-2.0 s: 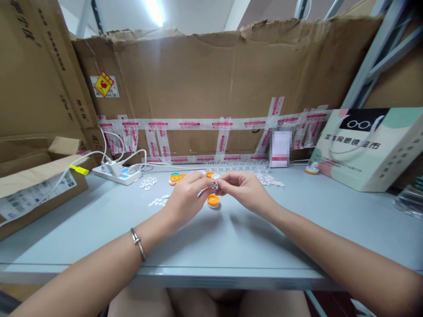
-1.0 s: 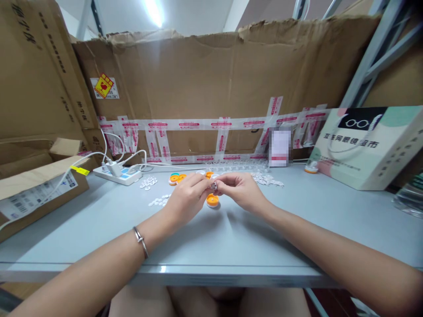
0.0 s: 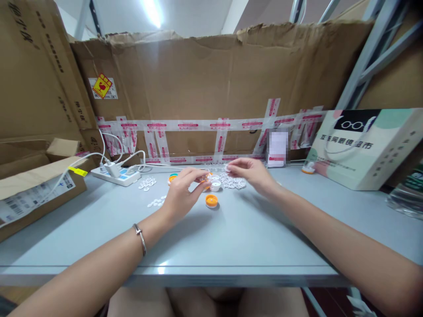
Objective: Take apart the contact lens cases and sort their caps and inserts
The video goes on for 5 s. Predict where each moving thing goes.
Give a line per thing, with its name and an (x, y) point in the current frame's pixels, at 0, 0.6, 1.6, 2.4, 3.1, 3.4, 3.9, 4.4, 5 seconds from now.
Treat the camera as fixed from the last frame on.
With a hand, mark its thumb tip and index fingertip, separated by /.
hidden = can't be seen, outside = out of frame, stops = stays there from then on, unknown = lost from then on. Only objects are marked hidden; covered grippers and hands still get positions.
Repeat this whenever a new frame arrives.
orange round cap: (211, 201) (211, 201) (211, 201) (211, 201) (211, 201) (214, 202) (221, 171) (205, 174) (207, 176)
white perforated disc insert: (227, 167) (236, 179) hidden hidden hidden hidden hidden hidden hidden
white plastic insert: (208, 175) (200, 174) (213, 243) (265, 168) hidden hidden hidden hidden hidden
left hand: (209, 183)/(211, 176) (204, 174)/(206, 172) (207, 182)/(208, 184) (212, 200)/(213, 197) (218, 211)/(216, 196) (218, 210)/(215, 192) (210, 215)/(209, 207) stops
right hand: (226, 170)/(229, 169) (235, 179)/(237, 179) (213, 200)/(211, 193) (261, 170)/(268, 170) (214, 206)/(218, 196) (214, 209)/(216, 199) (220, 176)/(219, 169) (206, 179)/(202, 172) (212, 193)/(214, 191)

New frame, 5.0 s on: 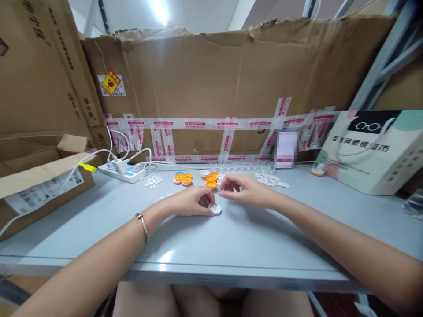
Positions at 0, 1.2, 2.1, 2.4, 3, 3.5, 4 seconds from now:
white round case base: (215, 210) (219, 201) (221, 200) (220, 198) (217, 202) stops
left hand: (215, 214)/(215, 207) (210, 202)/(210, 206) (213, 203)/(213, 203) (212, 203)/(209, 205) (172, 191)/(174, 194) (194, 186)/(195, 190) (213, 200)/(219, 207)
right hand: (220, 193)/(222, 191) (215, 207)/(220, 203) stops

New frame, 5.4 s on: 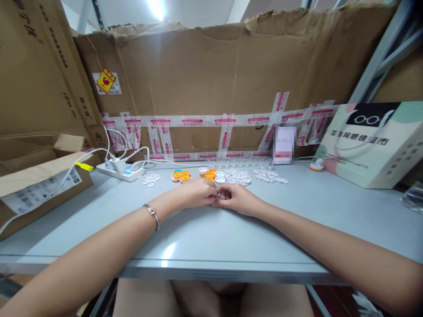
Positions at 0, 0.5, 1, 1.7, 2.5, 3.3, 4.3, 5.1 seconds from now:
left hand: (214, 199)/(215, 202) (213, 196)/(212, 198) (163, 187)/(162, 190) (211, 196)/(212, 197) (214, 196)/(210, 199) (213, 196)/(212, 197) (213, 196)/(212, 196) (142, 193)/(142, 194)

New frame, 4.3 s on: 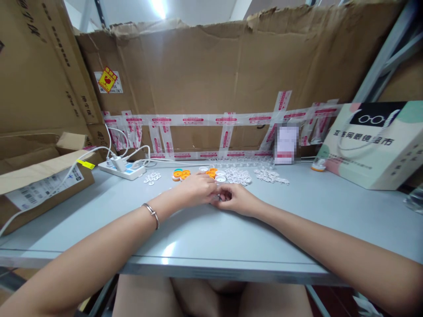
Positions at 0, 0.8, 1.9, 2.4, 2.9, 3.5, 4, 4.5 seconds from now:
white round case base: hidden (213, 198) (212, 199) (212, 199) (214, 198) (172, 180) stops
left hand: (213, 194)/(212, 195) (142, 191)/(143, 192) (148, 191)/(148, 194) (185, 188)/(186, 186) (217, 206)/(219, 199) (173, 184)/(172, 178) (176, 183)/(175, 178) (212, 203)/(226, 195)
right hand: (214, 204)/(216, 202) (212, 205)/(215, 199) (212, 205)/(214, 199) (212, 208)/(214, 198) (217, 213)/(217, 192) (217, 213)/(217, 193) (215, 210)/(217, 196) (245, 156)/(248, 158)

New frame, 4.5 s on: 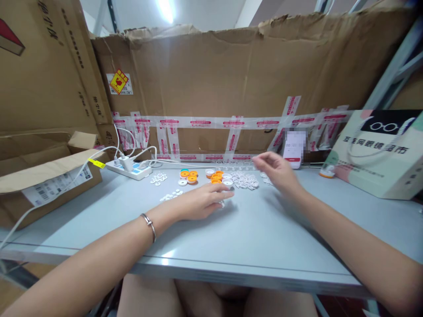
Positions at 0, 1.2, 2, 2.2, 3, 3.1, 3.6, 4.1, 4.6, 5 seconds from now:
small white ring: (222, 203) hidden (159, 180) (160, 180) hidden hidden hidden hidden hidden hidden
orange and white lens case: (327, 173) (311, 164) (229, 206) (228, 206) (227, 201) (228, 202) (224, 198) (223, 200) stops
clear plastic lid: (329, 167) (313, 160) (229, 198) (229, 198) (228, 195) (229, 196) (226, 191) (239, 174) (290, 172) hidden
white perforated disc insert: hidden hidden (230, 201) (229, 200) (227, 197) (228, 199) (224, 194) (223, 197) stops
left hand: (221, 206)/(235, 199) (217, 200)/(219, 205) (158, 185)/(160, 180) (157, 186)/(157, 183) (170, 177)/(170, 171) (191, 179)/(188, 172) (230, 210)/(219, 206) (231, 212)/(224, 204) stops
right hand: (255, 160)/(257, 162) (307, 162)/(317, 155) (228, 208)/(228, 196) (225, 208)/(228, 197) (223, 206)/(229, 198) (223, 206)/(232, 199) (218, 200)/(229, 197) (237, 177)/(236, 177) (290, 174)/(298, 169) (282, 172)/(285, 165)

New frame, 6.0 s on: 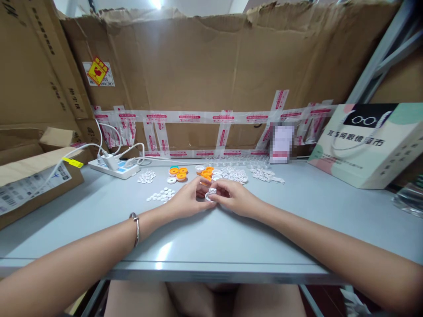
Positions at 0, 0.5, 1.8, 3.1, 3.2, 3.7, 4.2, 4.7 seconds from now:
white perforated disc insert: (212, 191) (214, 182) (213, 171) (214, 177) (215, 177) (216, 175) (214, 173) (226, 168)
white plastic insert: (212, 189) (214, 181) (212, 169) (214, 175) (213, 175) (211, 171) (211, 171) (206, 167)
left hand: (215, 205)/(212, 186) (214, 203)/(210, 191) (214, 176)/(216, 169) (211, 180)/(212, 181) (211, 179)/(212, 179) (214, 177)/(213, 171) (216, 178)/(213, 171) (210, 174)/(209, 170)
right hand: (211, 197)/(213, 198) (210, 186)/(213, 188) (217, 169)/(212, 174) (217, 171)/(209, 176) (216, 170)/(209, 176) (216, 168)/(212, 176) (213, 173)/(214, 175) (226, 163)/(227, 167)

